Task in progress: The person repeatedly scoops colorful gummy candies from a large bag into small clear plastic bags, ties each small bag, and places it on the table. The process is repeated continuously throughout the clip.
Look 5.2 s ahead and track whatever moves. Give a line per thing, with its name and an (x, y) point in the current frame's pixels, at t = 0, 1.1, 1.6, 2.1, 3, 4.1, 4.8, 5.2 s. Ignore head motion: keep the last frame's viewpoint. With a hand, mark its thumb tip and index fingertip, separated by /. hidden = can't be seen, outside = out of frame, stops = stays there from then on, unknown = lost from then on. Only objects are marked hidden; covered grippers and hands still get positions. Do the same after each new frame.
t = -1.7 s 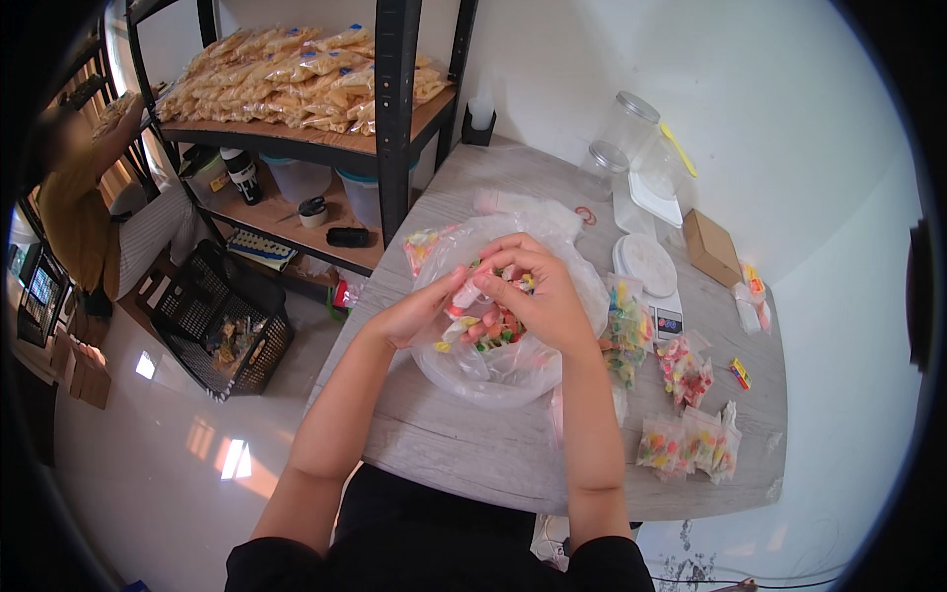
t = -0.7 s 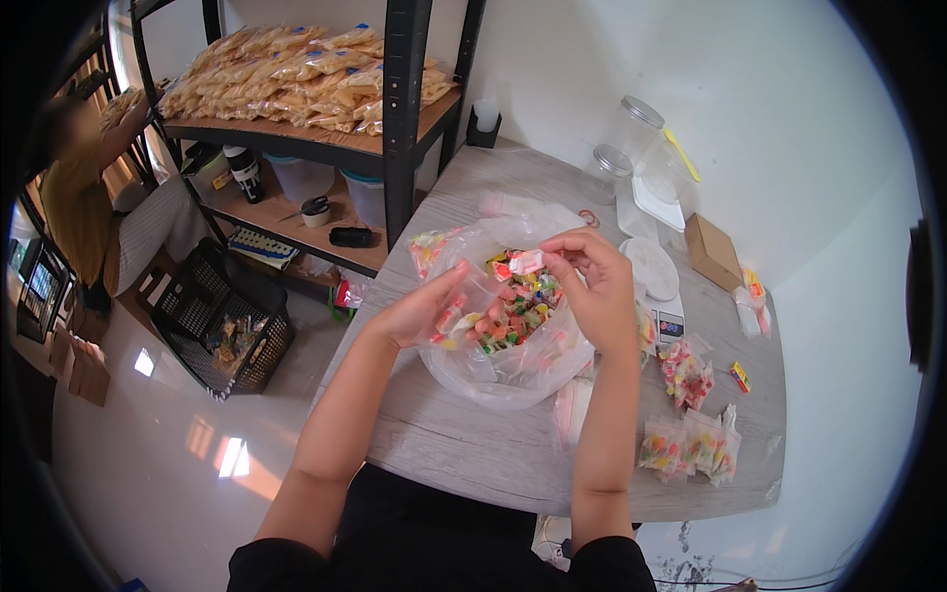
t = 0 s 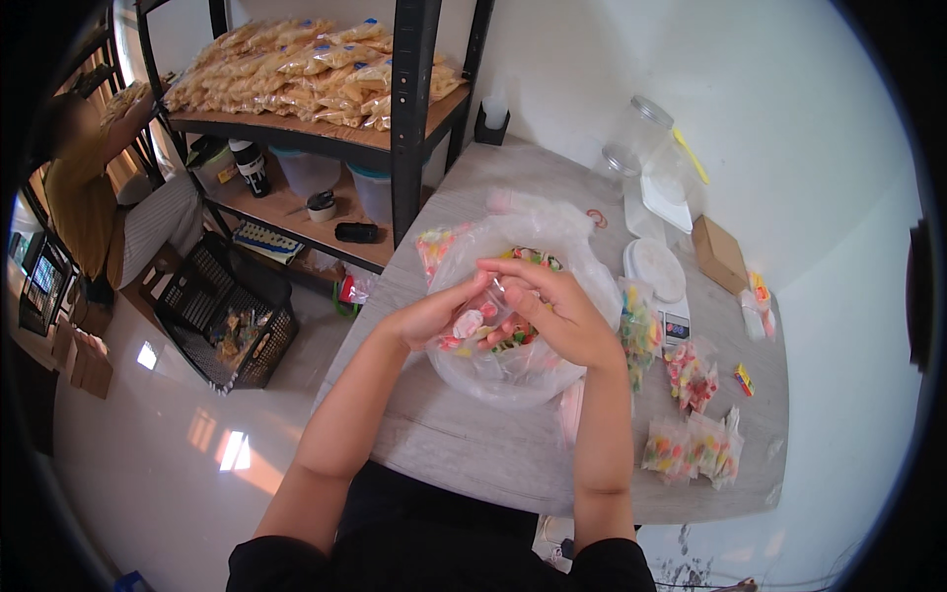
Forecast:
small clear bag of pink and white candies: (471, 321) (496, 289) (494, 291) (490, 295) (596, 321) (708, 398) stops
left hand: (476, 259)/(519, 299) (483, 266)/(486, 260) (475, 265)/(471, 267) (484, 278)/(479, 271) (444, 261)/(456, 211) (434, 286)/(433, 238) (548, 495)/(567, 462) (548, 487)/(567, 453)
right hand: (499, 306)/(481, 270) (519, 276)/(535, 222) (520, 268)/(533, 228) (500, 280)/(509, 230) (633, 302)/(650, 263) (624, 424)/(634, 400) (570, 427)/(578, 418) (586, 421)/(581, 416)

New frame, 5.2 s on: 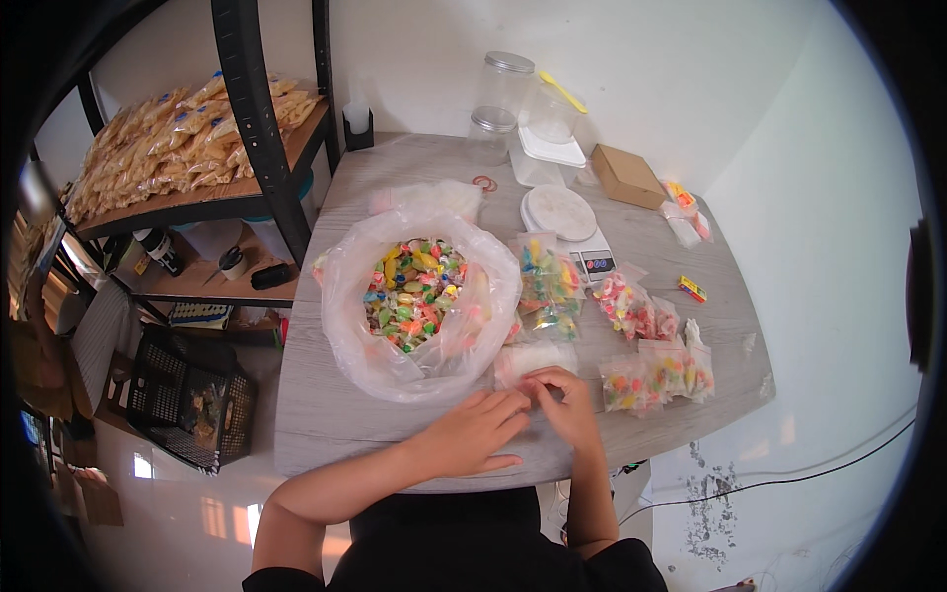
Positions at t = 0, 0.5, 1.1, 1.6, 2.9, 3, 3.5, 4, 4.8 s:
small clear bag for mixed-color gummies: (530, 370) (608, 309) (381, 311) (393, 308) (404, 295) (409, 279) (391, 279) (370, 289) (422, 276)
left hand: (516, 461)/(521, 423) (506, 445)/(514, 405) (425, 325)/(367, 260) (420, 324)/(382, 264) (409, 313)/(368, 265) (350, 285)/(327, 250) (311, 270)/(320, 283) (314, 268)/(324, 278) (415, 318)/(383, 275)
right hand: (534, 384)/(528, 381) (628, 322)/(630, 317) (404, 312)/(404, 303) (414, 323)/(402, 288) (433, 299)/(414, 295) (432, 288)/(414, 282) (412, 294)/(404, 283) (407, 308)/(405, 279) (442, 296)/(449, 276)

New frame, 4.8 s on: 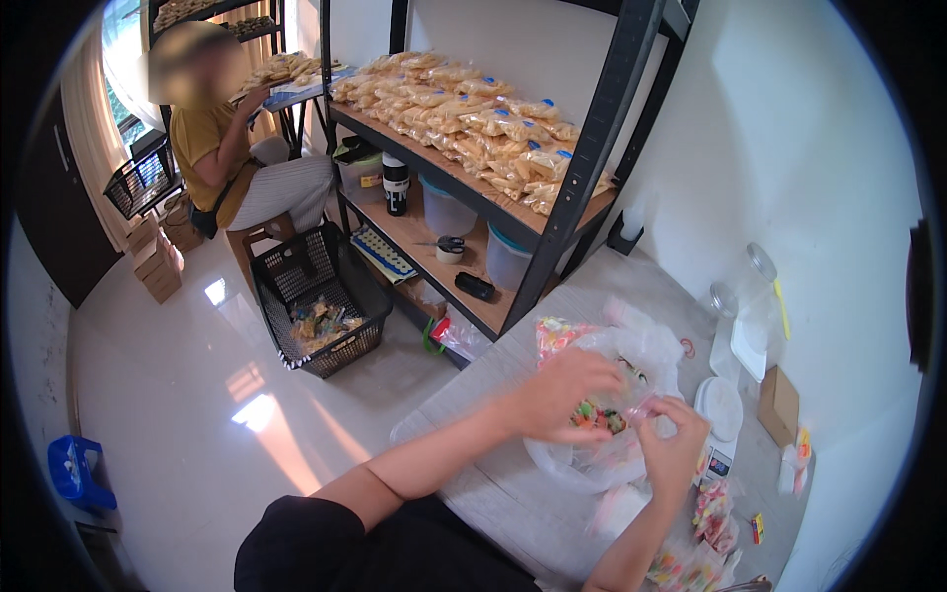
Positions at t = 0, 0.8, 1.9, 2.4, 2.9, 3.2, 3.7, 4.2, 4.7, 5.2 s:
small clear bag for mixed-color gummies: (627, 397) (613, 428) (543, 334) (546, 330) (580, 402) (588, 426) (556, 368) (569, 385) (578, 417) (564, 372)
yellow wrapped gummy: hidden hidden hidden hidden (658, 397) (625, 419) (559, 384) hidden hidden hidden
green wrapped gummy: hidden hidden hidden hidden hidden hidden hidden (619, 396) (596, 407) (545, 392)
left hand: (605, 422)/(615, 381) (607, 450)/(625, 412) (555, 339)/(557, 310) (530, 312)/(567, 300) (584, 356)/(623, 397) (601, 389)/(626, 432) (559, 316)/(604, 349) (575, 333)/(615, 377) (594, 377)/(611, 420) (559, 319)/(604, 356)
right hand: (630, 420)/(644, 409) (603, 434)/(620, 428) (642, 411)/(643, 399) (601, 412)/(602, 403) (679, 403)/(673, 397) (649, 420)/(641, 411) (605, 408)/(603, 399) (626, 398)/(628, 393) (618, 399)/(607, 395) (631, 395)/(631, 383)

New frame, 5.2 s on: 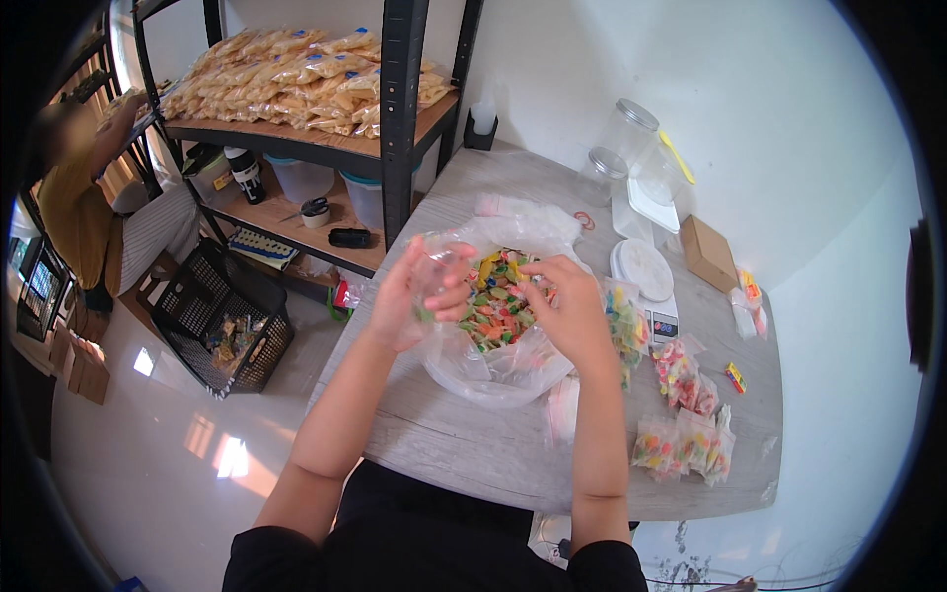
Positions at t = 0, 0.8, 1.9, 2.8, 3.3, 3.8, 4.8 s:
small clear bag for mixed-color gummies: (435, 284) (433, 279) (431, 280) (468, 316) (445, 292) (449, 292) (491, 351)
green wrapped gummy: (423, 314) (427, 308) (424, 308) (444, 339) (428, 320) (431, 319) hidden
yellow wrapped gummy: hidden hidden hidden (541, 274) (440, 302) (444, 308) hidden
left hand: (408, 231)/(473, 251) (409, 228)/(467, 239) (398, 226)/(464, 236) (460, 259)/(515, 302) (417, 235)/(485, 267) (431, 235)/(496, 275) (484, 402)/(520, 332)
right hand: (528, 284)/(524, 272) (518, 299)/(518, 294) (524, 310)/(512, 298) (555, 283)/(547, 263) (521, 282)/(511, 264) (525, 274)/(521, 266) (493, 368)/(490, 359)

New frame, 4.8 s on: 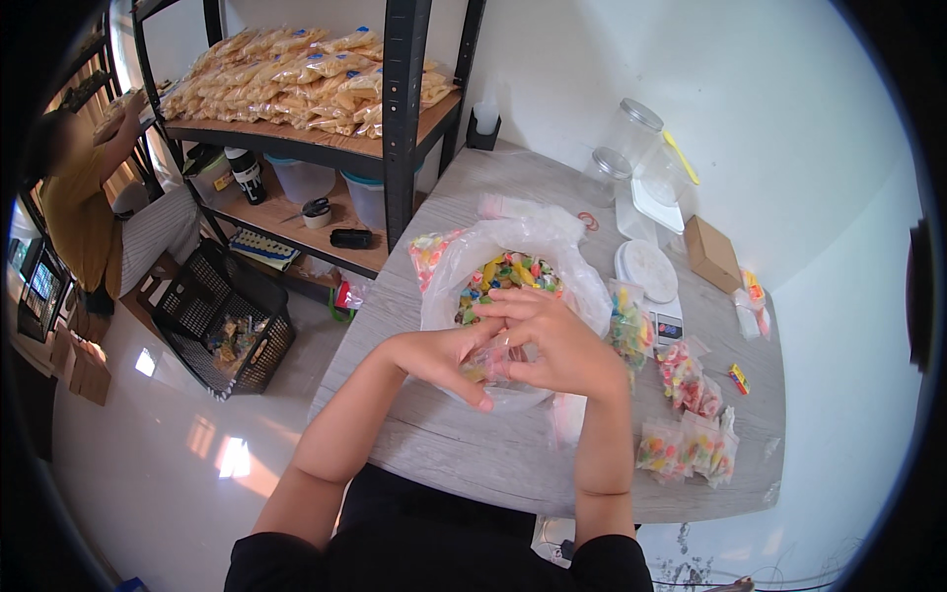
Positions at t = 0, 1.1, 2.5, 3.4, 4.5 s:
small clear bag for mixed-color gummies: (496, 355) (432, 281) (484, 324) (466, 301) (485, 332)
green wrapped gummy: hidden (430, 313) (457, 352) hidden hidden
left hand: (489, 407)/(525, 335) (388, 232)/(470, 243) (474, 269)/(526, 315) (437, 242)/(508, 279) (474, 276)/(522, 322)
right hand: (497, 372)/(495, 363) (536, 303)/(526, 295) (528, 300)/(509, 267) (502, 318)/(503, 313) (511, 327)/(501, 295)

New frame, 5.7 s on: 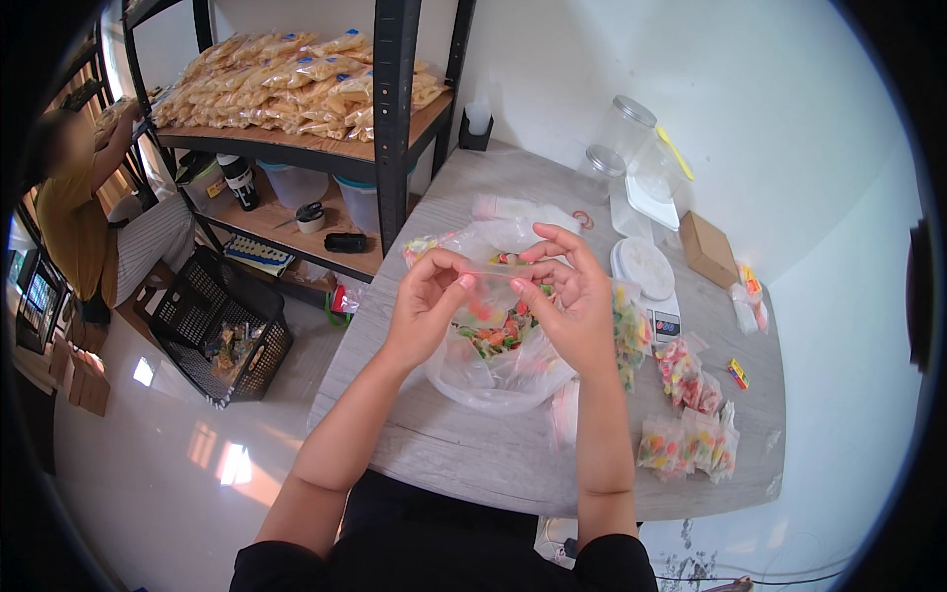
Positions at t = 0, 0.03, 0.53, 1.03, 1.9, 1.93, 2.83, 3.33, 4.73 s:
small clear bag for mixed-color gummies: (488, 299) (488, 298) (488, 298) (495, 302) (477, 314) (475, 317) (517, 366) (753, 421) (731, 462)
left hand: (469, 279)/(468, 275) (469, 279)/(467, 275) (465, 276)/(466, 271) (468, 277)/(468, 270) (479, 290)/(479, 284) (481, 292)/(481, 284) (489, 328)/(476, 304) outside outside
right hand: (515, 284)/(533, 230) (515, 283)/(534, 229) (514, 279)/(532, 224) (516, 284)/(533, 227) (498, 295)/(503, 249) (498, 296)/(502, 250) (576, 285)/(588, 240) (762, 393)/(777, 373) (559, 450)/(569, 416)

